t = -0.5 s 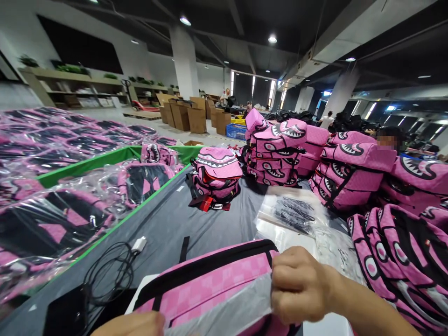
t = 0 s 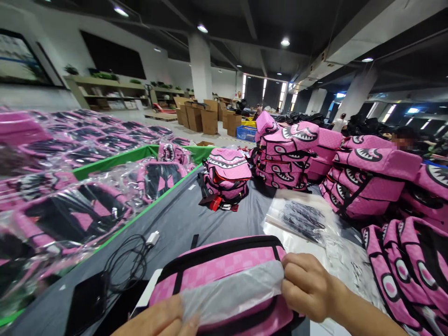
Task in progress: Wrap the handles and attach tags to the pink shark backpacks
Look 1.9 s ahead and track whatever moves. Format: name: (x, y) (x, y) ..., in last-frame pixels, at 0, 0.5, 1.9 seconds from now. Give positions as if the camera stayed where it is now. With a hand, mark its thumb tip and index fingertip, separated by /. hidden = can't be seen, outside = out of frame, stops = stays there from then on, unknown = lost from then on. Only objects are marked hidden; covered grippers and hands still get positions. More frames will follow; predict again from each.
pink checkered shark backpack: (221, 291) (223, 300) (223, 297)
long white handle wrap: (232, 293) (261, 256) (236, 253)
right hand: (292, 286)/(290, 299) (277, 270)/(279, 279) (267, 238)/(257, 233)

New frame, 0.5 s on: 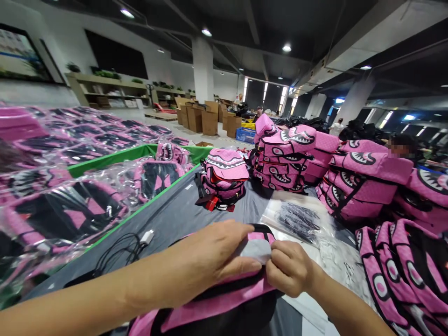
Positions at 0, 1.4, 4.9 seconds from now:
long white handle wrap: (251, 252) (227, 249) hidden
left hand: (249, 252)/(250, 237) (217, 263)/(218, 253) unknown
right hand: (266, 266)/(268, 275) (257, 235)/(248, 229) (298, 233)/(292, 241)

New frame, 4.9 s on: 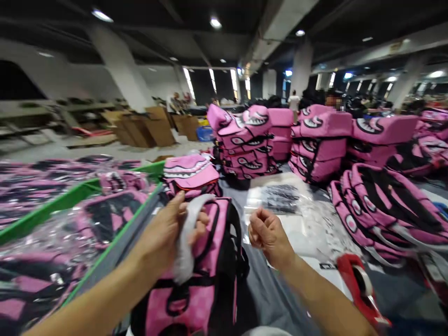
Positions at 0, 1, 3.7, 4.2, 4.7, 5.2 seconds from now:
pink checkered shark backpack: hidden (195, 282) (193, 237) stops
long white handle wrap: hidden (196, 245) (180, 203) stops
small white wrapping sheet: hidden hidden (324, 298) (279, 282) (244, 297) (211, 302)
dark hang tag with barcode: hidden hidden (200, 270) (200, 270) (200, 270) (133, 318)
right hand: (253, 216)/(256, 224) (197, 214)/(210, 216) (317, 294)/(318, 299) (272, 290)/(277, 285) (245, 269)/(252, 274) (204, 261)/(205, 265)

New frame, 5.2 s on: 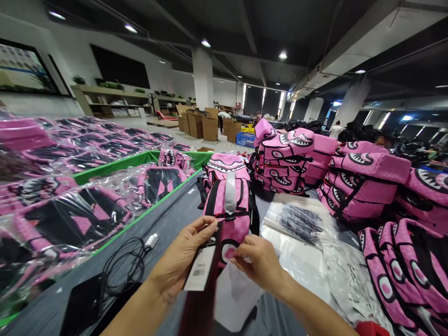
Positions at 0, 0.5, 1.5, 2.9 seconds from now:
small white wrapping sheet: (237, 294) (242, 256) (227, 242) (233, 227)
dark hang tag with barcode: (202, 271) (224, 258) (228, 266) (228, 266)
left hand: (223, 227)/(216, 226) (215, 233)/(207, 220) (226, 209)/(223, 208) (232, 229)/(236, 223)
right hand: (237, 253)/(237, 257) (244, 217)/(243, 226) (227, 211)/(229, 209) (232, 217)/(233, 222)

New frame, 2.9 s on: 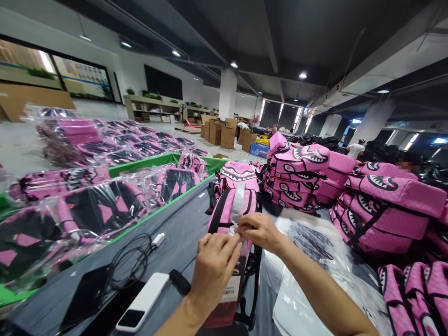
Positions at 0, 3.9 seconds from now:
small white wrapping sheet: (236, 241) (237, 259)
left hand: (235, 243)/(239, 237) (245, 233)/(243, 241)
right hand: (236, 230)/(237, 235) (247, 239)/(247, 238)

